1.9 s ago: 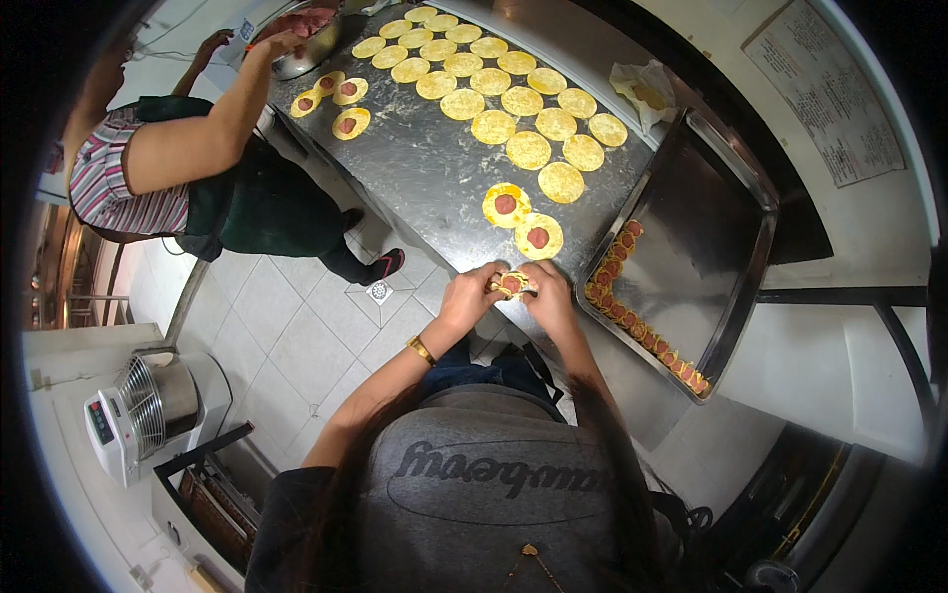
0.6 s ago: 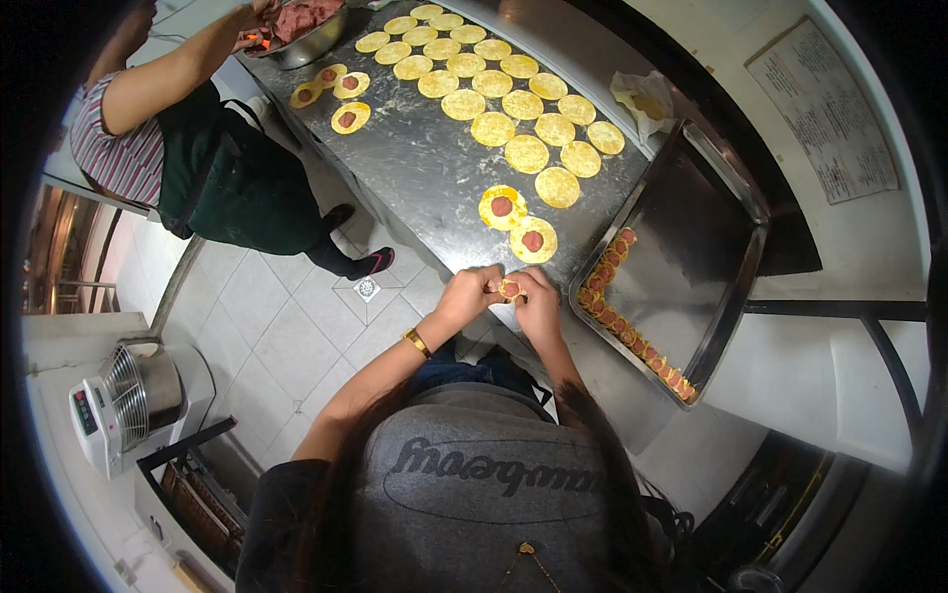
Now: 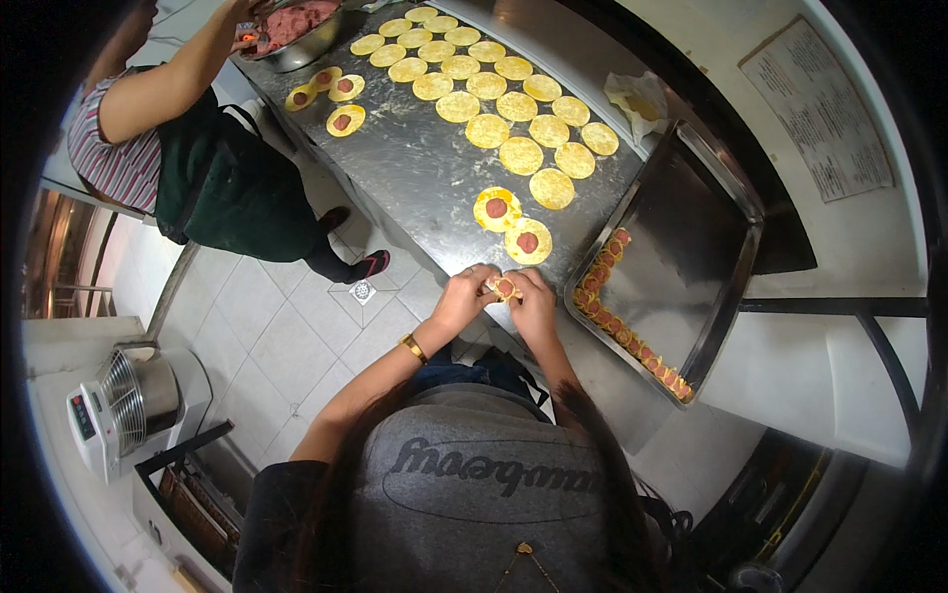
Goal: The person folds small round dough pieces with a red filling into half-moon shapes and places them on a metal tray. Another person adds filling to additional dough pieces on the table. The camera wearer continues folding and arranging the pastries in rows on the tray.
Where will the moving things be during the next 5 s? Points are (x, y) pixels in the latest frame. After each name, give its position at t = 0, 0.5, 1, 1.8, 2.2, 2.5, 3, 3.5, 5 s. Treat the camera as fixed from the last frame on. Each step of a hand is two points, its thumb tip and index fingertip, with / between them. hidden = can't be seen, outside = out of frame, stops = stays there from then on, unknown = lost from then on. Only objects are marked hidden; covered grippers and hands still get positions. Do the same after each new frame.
yellow dough round with red filling: (504, 288) (504, 285) (505, 281) (633, 234) (630, 228) stops
yellow dough round with red filling: (496, 209) (496, 209) (496, 209) (496, 209) (496, 209) (496, 209) (496, 209) (498, 208) (506, 271)
left hand: (500, 296)/(495, 278) (496, 294)/(496, 272) (498, 290)/(498, 271) (459, 236)/(460, 225) (456, 238)/(458, 227) (459, 238)/(458, 230) (473, 225)/(462, 218) (480, 221)/(468, 216) (481, 254)/(495, 252)
right hand: (516, 293)/(509, 274) (514, 291)/(508, 270) (512, 290)/(507, 267) (625, 239)/(629, 226) (626, 230)/(627, 216) (626, 227)/(623, 212) (635, 237)/(643, 208) (599, 323)/(586, 301) (620, 252)/(625, 227)

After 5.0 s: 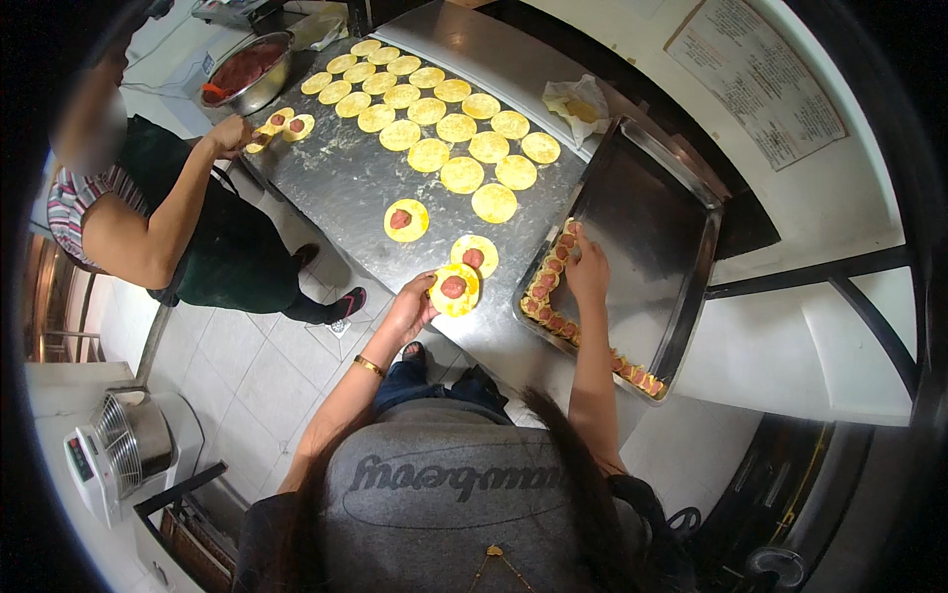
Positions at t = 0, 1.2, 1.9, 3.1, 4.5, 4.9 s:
yellow dough round with red filling: (453, 289) (448, 286) (455, 302) (456, 301) (583, 223) (583, 221)
left hand: (430, 276)/(445, 273) (439, 293)/(437, 287) (449, 313)/(442, 302) (456, 314)/(447, 297) (445, 283)/(435, 272) (444, 278)/(435, 266)
right hand: (572, 257)/(573, 232) (461, 295)/(465, 279) (471, 310)/(466, 293) (471, 306)/(460, 288) (585, 226)/(580, 211) (586, 223)/(583, 207)

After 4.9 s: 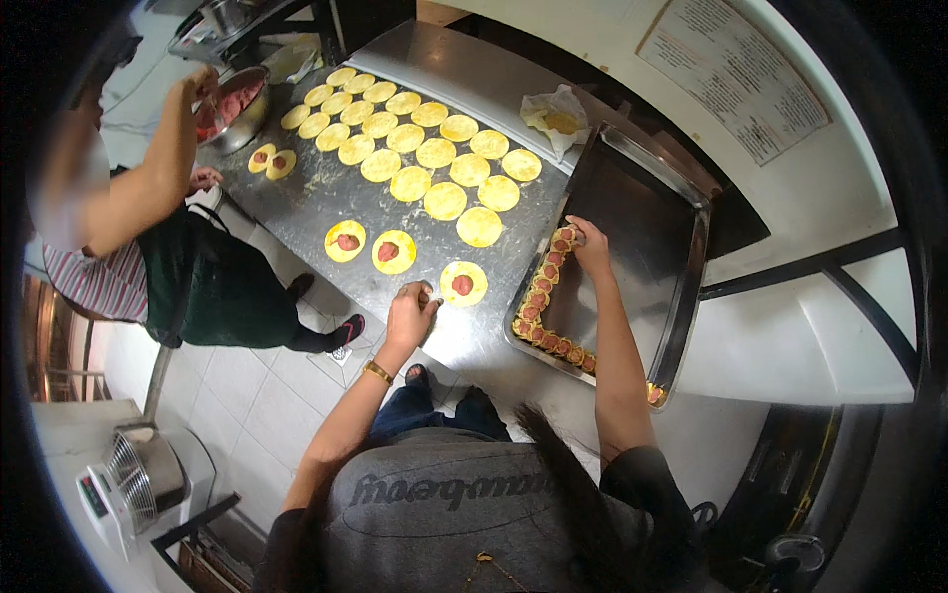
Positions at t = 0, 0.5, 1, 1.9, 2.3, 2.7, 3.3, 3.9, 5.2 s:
yellow dough round with red filling: (462, 283) (462, 283) (465, 283) (444, 299) (447, 303) (445, 291) (452, 320) (454, 327) (461, 316)
left hand: (436, 304)/(426, 294) (441, 299)/(435, 293) (444, 291)/(438, 286) (429, 307)/(430, 286) (436, 313)/(439, 297) (439, 308)/(431, 300) (446, 332)/(439, 322) (453, 337)/(449, 319) (457, 325)/(448, 312)
right hand: (573, 236)/(569, 220) (571, 245)/(573, 228) (581, 241)/(581, 225) (462, 310)/(467, 298) (456, 312)/(459, 296) (456, 307)/(459, 293) (467, 326)/(463, 310) (468, 326)/(458, 314) (472, 317)/(461, 300)

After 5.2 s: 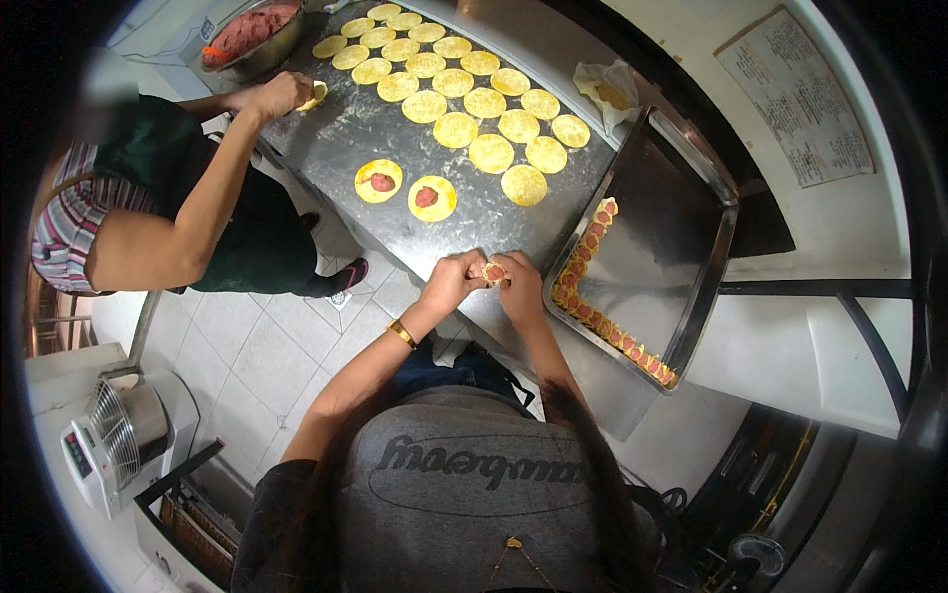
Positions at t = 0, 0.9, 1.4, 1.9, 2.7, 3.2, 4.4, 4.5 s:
yellow dough round with red filling: (493, 273) (612, 206) (611, 198) stops
yellow dough round with red filling: (430, 197) (430, 197) (430, 197) (430, 197) (430, 209) (432, 216) (464, 245) (469, 253)
left hand: (488, 282)/(479, 268) (412, 251)/(409, 242) (409, 253)/(404, 249) (402, 222)/(392, 217) (420, 226)/(411, 219) (416, 229)/(415, 213) (453, 253)/(449, 238) (456, 262)/(451, 251)
right hand: (504, 275)/(495, 256) (614, 209)/(619, 194) (617, 200)/(611, 185) (611, 191)/(611, 183) (457, 223)/(464, 211) (449, 223)/(448, 204) (478, 253)/(479, 238) (485, 260)/(484, 240)

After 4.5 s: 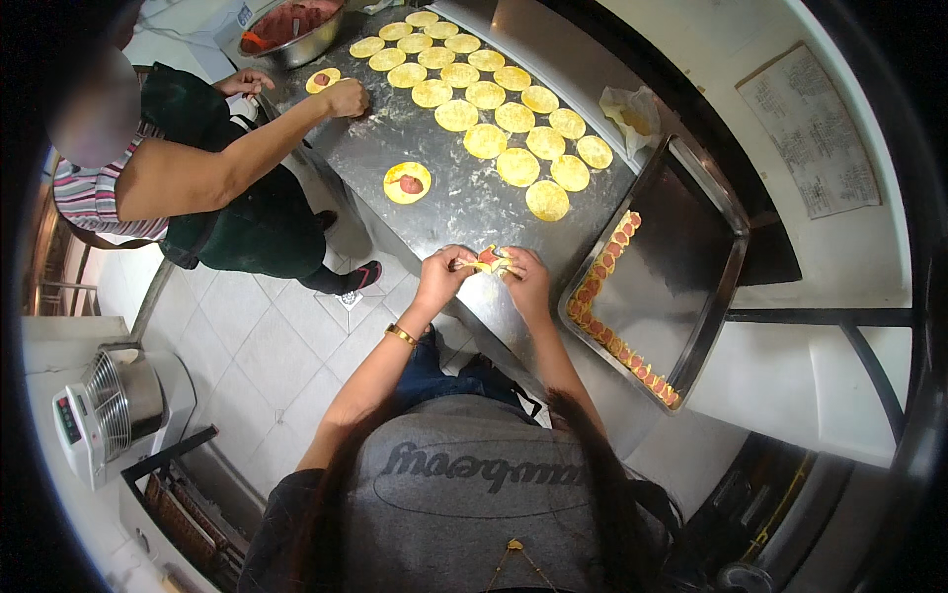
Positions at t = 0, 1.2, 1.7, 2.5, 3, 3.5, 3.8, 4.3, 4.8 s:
yellow dough round with red filling: (489, 259) (494, 269) (487, 271) (492, 270) (492, 269) (495, 264) (493, 263) (501, 262) (648, 207)
left hand: (473, 269)/(470, 258) (488, 279)/(486, 258) (483, 284)/(477, 267) (487, 285)/(477, 269) (487, 281)/(480, 264) (485, 276)/(476, 262) (485, 275)/(478, 260) (469, 271)/(463, 260) (382, 295)/(383, 291)
right hand: (502, 270)/(503, 250) (503, 280)/(500, 259) (498, 274)/(491, 261) (503, 270)/(495, 255) (501, 278)/(491, 254) (504, 270)/(494, 249) (502, 266)/(495, 244) (505, 265)/(494, 250) (647, 206)/(643, 197)

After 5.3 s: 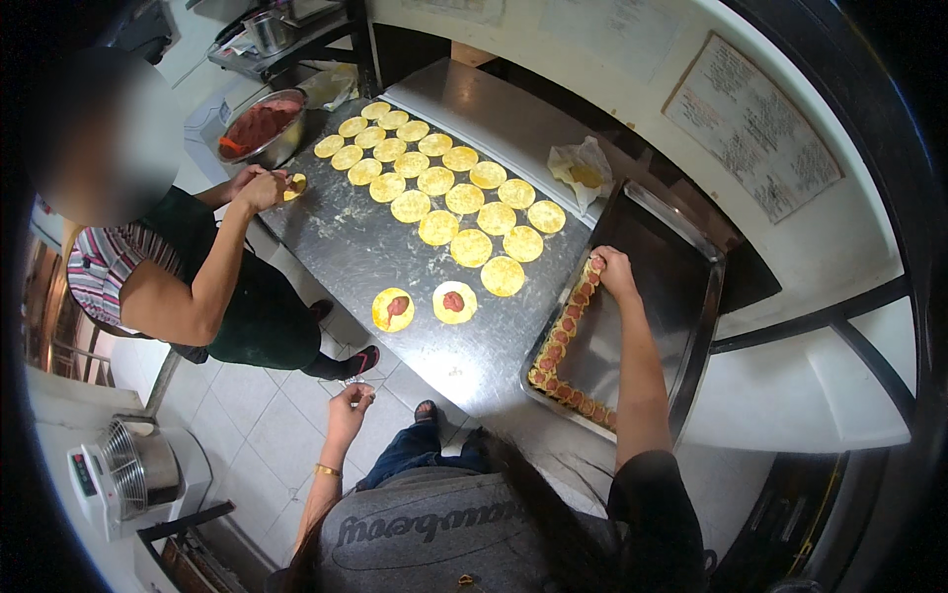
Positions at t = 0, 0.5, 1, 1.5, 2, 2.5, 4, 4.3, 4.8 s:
yellow dough round with red filling: (394, 308) (394, 308) (394, 308) (394, 308) (406, 307) (401, 313) (427, 354) (426, 357) (416, 360)
left hand: (368, 398)/(367, 392) (374, 400)/(373, 394) (354, 350)/(355, 345) (358, 322)/(356, 316) (377, 312)/(374, 308) (378, 321)/(369, 322) (398, 347)/(418, 344) (395, 350)/(415, 348) (387, 353)/(405, 349)
right hand: (599, 261)/(593, 252) (598, 266)/(594, 255) (604, 277)/(599, 257) (601, 277)/(609, 254) (627, 279)/(621, 273) (613, 291)/(619, 279) (570, 365)/(559, 342) (574, 352)/(563, 327) (587, 323)/(578, 301)

